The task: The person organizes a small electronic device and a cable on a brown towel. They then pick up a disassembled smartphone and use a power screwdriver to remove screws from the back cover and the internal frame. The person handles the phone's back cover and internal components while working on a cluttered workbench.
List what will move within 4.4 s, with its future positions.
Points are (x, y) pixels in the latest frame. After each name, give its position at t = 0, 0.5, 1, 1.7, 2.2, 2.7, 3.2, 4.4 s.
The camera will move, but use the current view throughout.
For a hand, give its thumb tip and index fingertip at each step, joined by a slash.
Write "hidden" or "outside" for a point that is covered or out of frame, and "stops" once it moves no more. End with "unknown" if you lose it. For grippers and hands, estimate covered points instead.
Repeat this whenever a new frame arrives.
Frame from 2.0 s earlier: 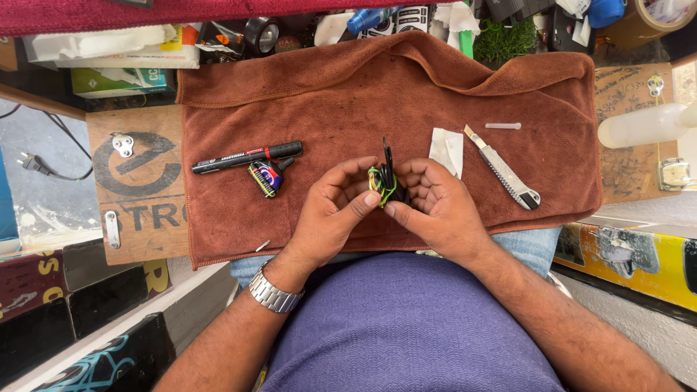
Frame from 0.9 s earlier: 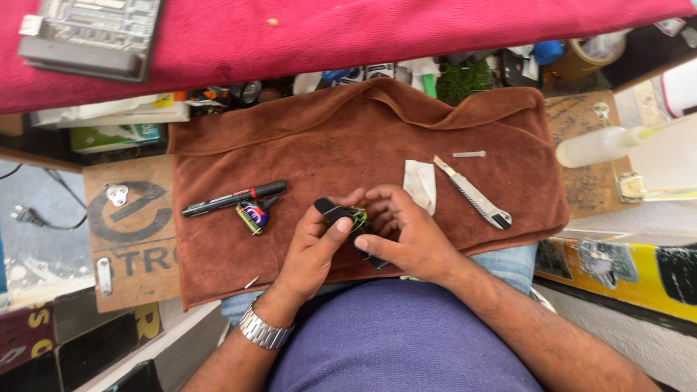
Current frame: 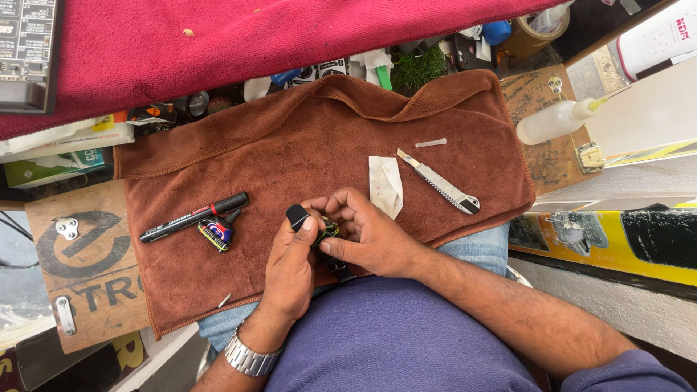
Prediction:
black watch bundled with green bands: (321, 233) (439, 82) hidden hidden hidden hidden hidden hidden
brown towel: (325, 183) (325, 183) (325, 183) (309, 186) (314, 192) (321, 192) (326, 194) (328, 159)
left hand: (310, 218)/(326, 203) (319, 225)/(324, 209) (314, 222)/(324, 211) (319, 221)/(323, 209) (153, 171)/(158, 157) (139, 177)/(147, 170) (117, 169)/(112, 160) (131, 141)/(126, 146)
right hand: (327, 245)/(327, 212) (452, 42)/(437, 45) outside (366, 122)/(365, 88) (403, 125)/(395, 93) (423, 122)/(434, 97) (457, 76)/(460, 65) unknown

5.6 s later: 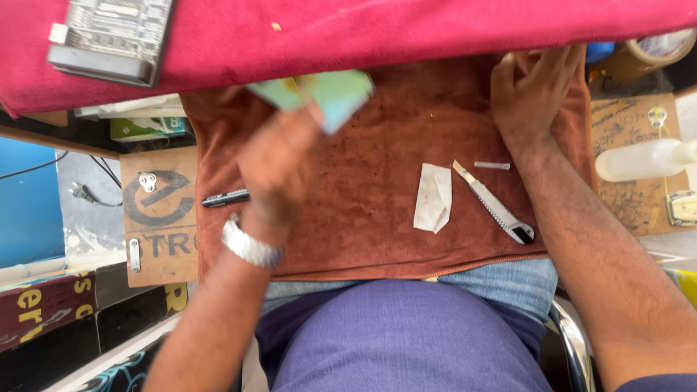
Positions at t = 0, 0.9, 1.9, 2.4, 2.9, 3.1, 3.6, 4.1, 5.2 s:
white tissue: (433, 197) (433, 197) (415, 175) (347, 196) (427, 187) (431, 200) (553, 169) (555, 176) (555, 176)
silver utility knife: (495, 206) (476, 196) (489, 221) (489, 221) (489, 221) (489, 221) (489, 221) (511, 173) (469, 164)
smartphone body: (314, 96) (371, 209) (378, 198) (378, 198) (378, 198) (378, 198) (392, 190) (397, 191) (384, 206)
phone back cover, blue outside and grey inside: (314, 96) (375, 209) (378, 198) (378, 198) (378, 198) (378, 198) (396, 191) (409, 190) (413, 198)
left hand: (301, 131)/(307, 116) (362, 235)/(367, 173) (344, 246)/(324, 181) (339, 244)/(320, 190) (347, 245)/(327, 185) (367, 243)/(362, 179) (422, 213)/(442, 160) (430, 207)/(438, 142) (423, 224)/(431, 170)
right hand: (514, 73)/(552, 31) (465, 199)/(465, 196) (405, 213)/(433, 159) (335, 266)/(331, 197) (399, 238)/(421, 181) (424, 227)/(427, 199) (528, 196)/(560, 168) (510, 181)/(514, 178) (452, 210)/(470, 162)

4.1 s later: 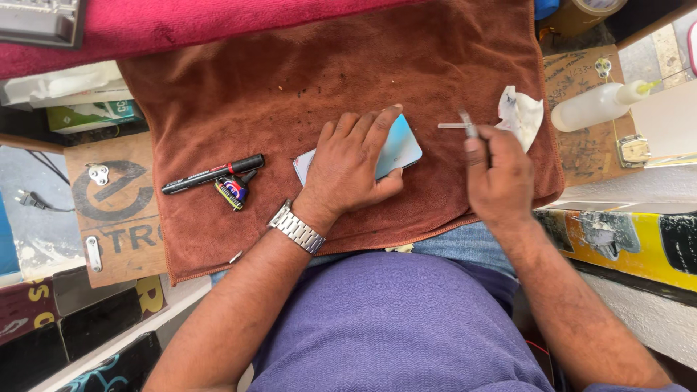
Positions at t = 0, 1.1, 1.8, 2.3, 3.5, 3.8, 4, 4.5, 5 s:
silver utility knife: (470, 128) (432, 127) (460, 160) stops
smartphone body: (359, 159) (347, 178) stops
phone back cover, blue outside and grey inside: (368, 154) (370, 158) (357, 175) (280, 164) (203, 156) (213, 164) (212, 162) (205, 158) (212, 158)
left hand: (394, 172)/(393, 102) (387, 188)/(386, 128) (350, 210)/(337, 138) (307, 200)/(286, 129) (229, 184)/(247, 137) (241, 188)/(256, 140) (243, 187)/(267, 150) (237, 179)/(260, 148) (239, 181)/(253, 134)
right hand: (470, 137)/(474, 134) (416, 174)/(430, 122) (372, 206)/(376, 137) (365, 207)/(378, 137) (405, 81)/(420, 52) unknown

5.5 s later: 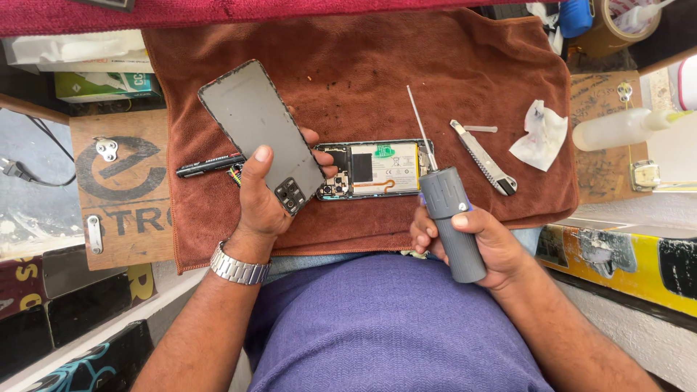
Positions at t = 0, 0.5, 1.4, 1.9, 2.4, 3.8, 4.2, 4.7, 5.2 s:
phone back cover, blue outside and grey inside: (262, 135) (262, 141) (256, 140) (259, 154) (247, 152) (252, 147) (254, 148) (256, 149) (260, 153)
grey power screwdriver: (453, 223) (458, 231) (444, 240) (433, 265) (425, 272) (425, 263) (425, 261) (426, 260) (433, 255)
left hand: (261, 148)/(300, 128) (252, 150)/(290, 120) (229, 152)/(285, 119) (206, 160)/(291, 115) (266, 188)/(286, 108) (269, 185)/(304, 120) (268, 184)/(306, 124) (268, 182)/(308, 130) (269, 181)/(312, 129)
right hand: (458, 220)/(423, 208) (475, 224)/(426, 211) (459, 232)/(414, 208) (429, 296)/(432, 225) (423, 299)/(419, 232) (420, 288)/(422, 224) (422, 285)/(424, 222) (423, 285)/(428, 221) (427, 278)/(436, 215)

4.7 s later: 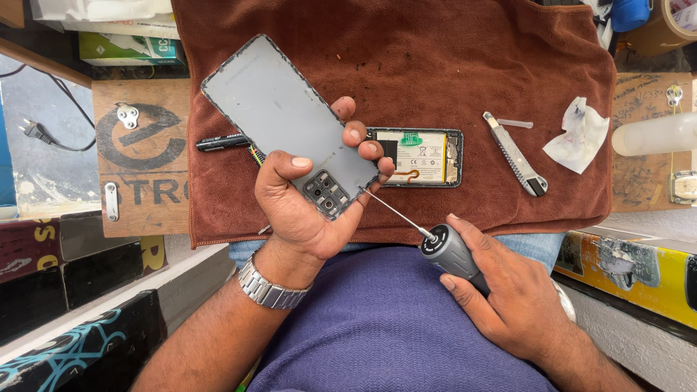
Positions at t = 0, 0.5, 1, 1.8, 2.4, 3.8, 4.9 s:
phone back cover, blue outside and grey inside: (290, 125) (293, 130) (314, 131) (330, 145) (343, 153) (352, 169) (357, 176)
grey power screwdriver: (452, 256) (460, 251) (463, 254) (463, 256) (465, 252) (465, 248) (471, 240)
left hand: (300, 162)/(344, 110) (301, 161)/(348, 109) (298, 125)/(370, 128) (320, 143)/(381, 151) (329, 153)/(391, 166) (315, 128)/(395, 125) (329, 134)/(401, 130)
right hand: (446, 281)/(457, 216) (451, 274)/(466, 210) (455, 277)/(465, 215) (456, 277)/(463, 217) (457, 274)/(467, 213) (456, 270)/(466, 211) (459, 261)/(476, 206)

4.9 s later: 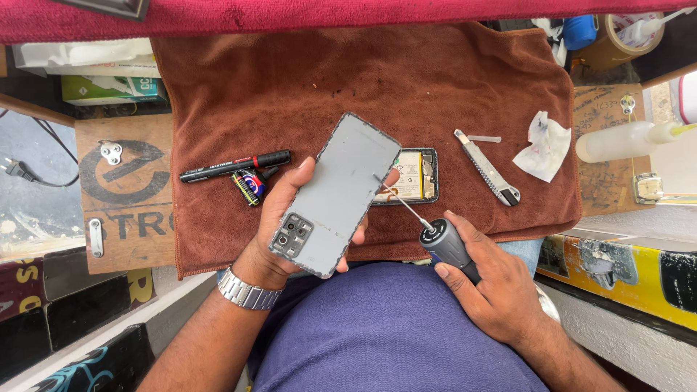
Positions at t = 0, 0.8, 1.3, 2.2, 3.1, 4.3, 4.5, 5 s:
phone back cover, blue outside and grey inside: (335, 194) (332, 194) (332, 197) (335, 227) (320, 162) (253, 177) (255, 175) (261, 176)
grey power screwdriver: (450, 248) (451, 247) (454, 245) (473, 234) (427, 244) (432, 300) (434, 298) (436, 292)
left hand: (306, 156)/(374, 148) (304, 154)/(374, 155) (305, 159)/(370, 165) (324, 174)/(391, 204) (308, 156)/(370, 127) (242, 191)/(302, 141) (243, 191)/(304, 139) (249, 187)/(310, 139)
right hand: (440, 269)/(452, 215) (440, 265)/(455, 212) (443, 262)/(459, 212) (463, 251)/(473, 204) (423, 274)/(428, 204) (427, 326)/(431, 257) (430, 325)/(433, 257) (429, 318)/(436, 249)

